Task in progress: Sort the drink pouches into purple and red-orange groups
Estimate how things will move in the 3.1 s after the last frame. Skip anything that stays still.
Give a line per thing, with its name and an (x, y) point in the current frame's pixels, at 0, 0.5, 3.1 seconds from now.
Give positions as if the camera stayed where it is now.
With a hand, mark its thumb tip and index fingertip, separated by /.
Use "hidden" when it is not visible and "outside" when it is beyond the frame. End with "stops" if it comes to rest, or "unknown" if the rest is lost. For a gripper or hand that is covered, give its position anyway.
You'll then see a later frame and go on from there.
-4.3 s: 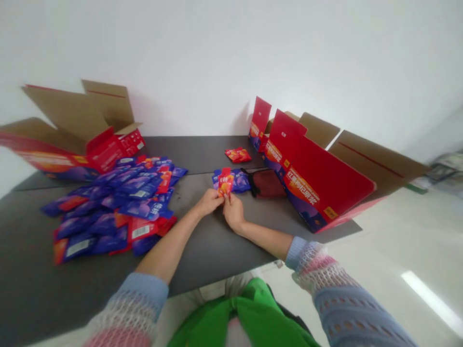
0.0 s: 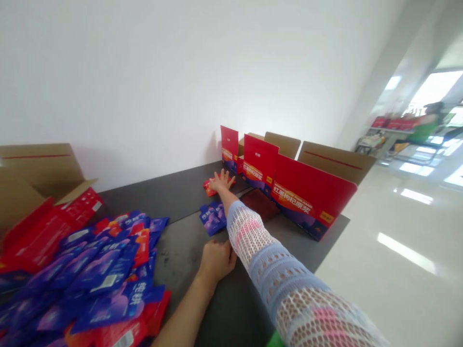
left hand: (233, 248)/(229, 251) (225, 238)/(220, 244) unknown
right hand: (211, 180)/(217, 173) (215, 140)/(206, 130) (222, 241)/(214, 234)

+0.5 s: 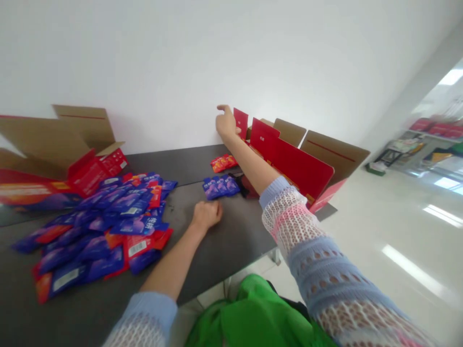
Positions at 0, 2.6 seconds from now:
right hand: (222, 120)/(216, 111) (215, 206)/(211, 200)

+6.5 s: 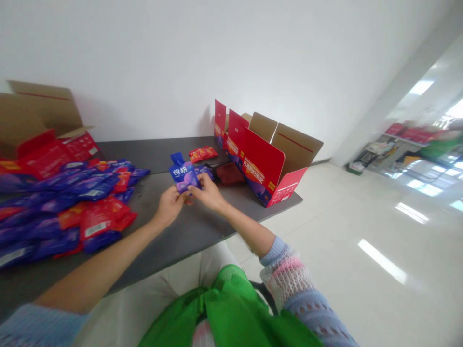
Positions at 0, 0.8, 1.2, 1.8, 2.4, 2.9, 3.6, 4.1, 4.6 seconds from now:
purple drink pouch: (184, 175) (171, 180) (175, 179) (185, 186) (186, 202) (181, 207) (175, 205) (176, 204) (185, 173)
left hand: (192, 193)/(188, 191) (180, 187)/(180, 190) (181, 188)/(181, 190) (186, 194)/(185, 195) (180, 189)/(177, 196) (177, 195)/(171, 200) (175, 192)/(169, 196) (172, 190)/(168, 192) (157, 182)/(165, 183)
right hand: (188, 187)/(192, 182) (178, 183)/(186, 189) (177, 186)/(185, 194) (188, 170)/(191, 178) (180, 190)/(188, 195) (178, 192)/(179, 195) (176, 191)/(177, 194) (175, 189)/(175, 190) (184, 165)/(185, 165)

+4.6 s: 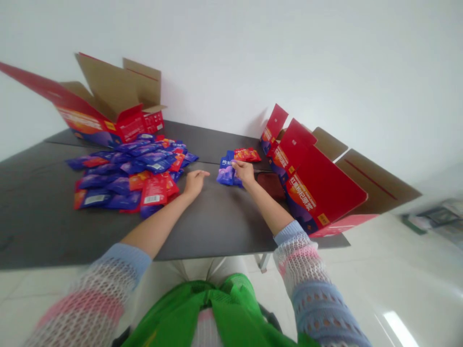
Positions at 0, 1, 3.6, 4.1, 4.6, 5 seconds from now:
red-orange drink pouch: (153, 192) (153, 192) (236, 180) (229, 180) (226, 180) (224, 177)
left hand: (204, 172)/(209, 175) (214, 186)/(219, 188) (231, 186)/(223, 187) (230, 194)/(225, 193) (228, 196)/(223, 198) (226, 197)/(222, 193)
right hand: (231, 163)/(230, 163) (209, 174)/(205, 165) (235, 177)/(234, 187) (224, 182)/(229, 178) (225, 186)/(228, 197) (219, 189)/(225, 202)

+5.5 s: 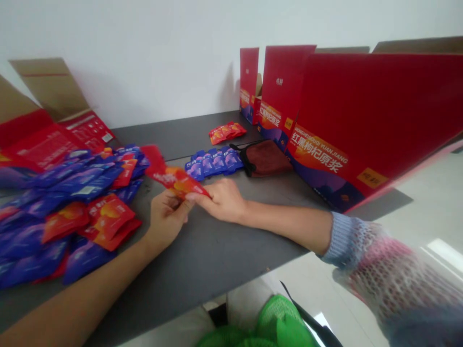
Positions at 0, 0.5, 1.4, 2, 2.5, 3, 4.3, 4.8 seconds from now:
red-orange drink pouch: (176, 180) (197, 170) (205, 215) (206, 213) (210, 212) (205, 217) hidden hidden
left hand: (200, 199)/(196, 198) (210, 197)/(207, 193) (198, 188)/(200, 200) (198, 185)/(198, 197) (202, 191)/(196, 206) (197, 193)/(188, 208) (166, 175)/(177, 181) (181, 179)/(186, 187)
right hand: (187, 195)/(201, 204) (197, 185)/(214, 195) (205, 176)/(220, 201) (201, 191)/(217, 204) (205, 191)/(203, 196) (200, 196)/(201, 204) unknown

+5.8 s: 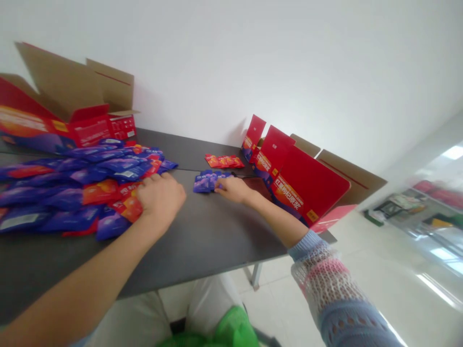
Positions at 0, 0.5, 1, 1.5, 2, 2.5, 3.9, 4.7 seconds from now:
red-orange drink pouch: (133, 201) (180, 189) (216, 179) (224, 188) (215, 185) (216, 187) (226, 197) (222, 197)
left hand: (175, 184)/(166, 182) (177, 190)/(173, 183) (207, 195)/(216, 183) (219, 201)/(216, 179) (217, 201)/(215, 207) (213, 201)/(211, 212) (227, 209)/(219, 216) (221, 206)/(214, 213)
right hand: (216, 190)/(216, 188) (212, 215)/(211, 215) (219, 181)/(211, 186) (230, 179)/(223, 183) (217, 193)/(216, 190) (214, 201)/(212, 205) (230, 187)/(228, 193) (243, 177)/(227, 187)

